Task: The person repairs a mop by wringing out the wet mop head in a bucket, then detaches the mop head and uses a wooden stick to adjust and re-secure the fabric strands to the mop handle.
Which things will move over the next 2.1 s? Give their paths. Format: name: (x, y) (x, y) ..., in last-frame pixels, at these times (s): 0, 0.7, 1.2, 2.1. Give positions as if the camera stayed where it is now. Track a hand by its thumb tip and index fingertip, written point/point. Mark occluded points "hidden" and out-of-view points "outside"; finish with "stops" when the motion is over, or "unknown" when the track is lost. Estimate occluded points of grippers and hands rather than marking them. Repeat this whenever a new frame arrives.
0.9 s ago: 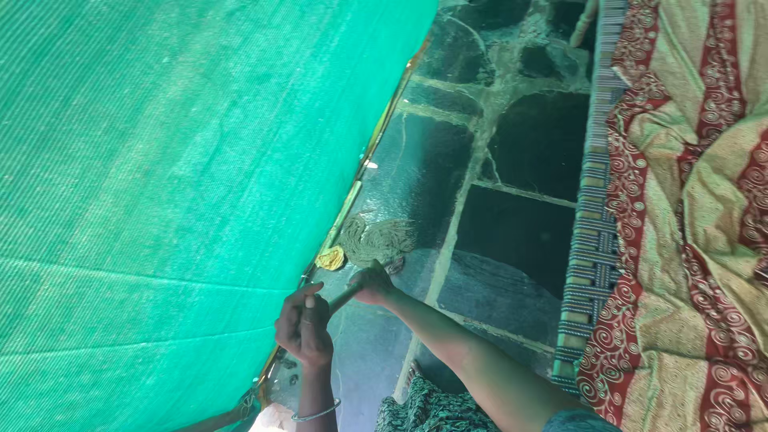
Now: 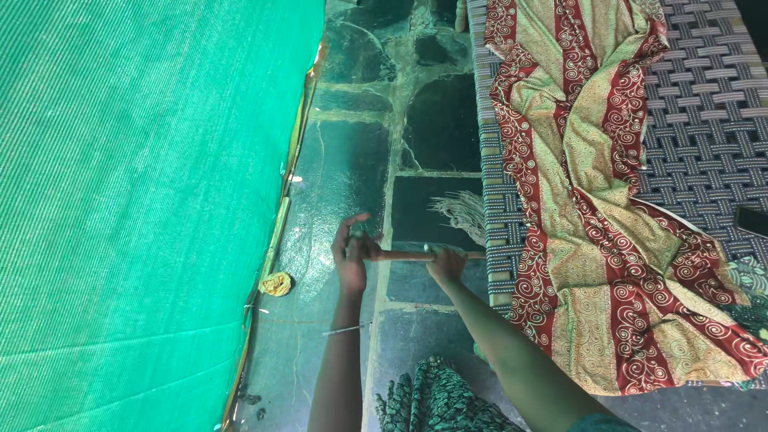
string mop with wooden handle: (462, 240) (322, 249) (258, 293) (465, 255)
left hand: (358, 237)/(366, 217) (234, 309)/(253, 296) (162, 378)/(170, 350) (406, 283)/(414, 256)
right hand: (425, 248)/(429, 252) (281, 270)/(287, 270) (241, 339)/(258, 335) (438, 265)/(445, 262)

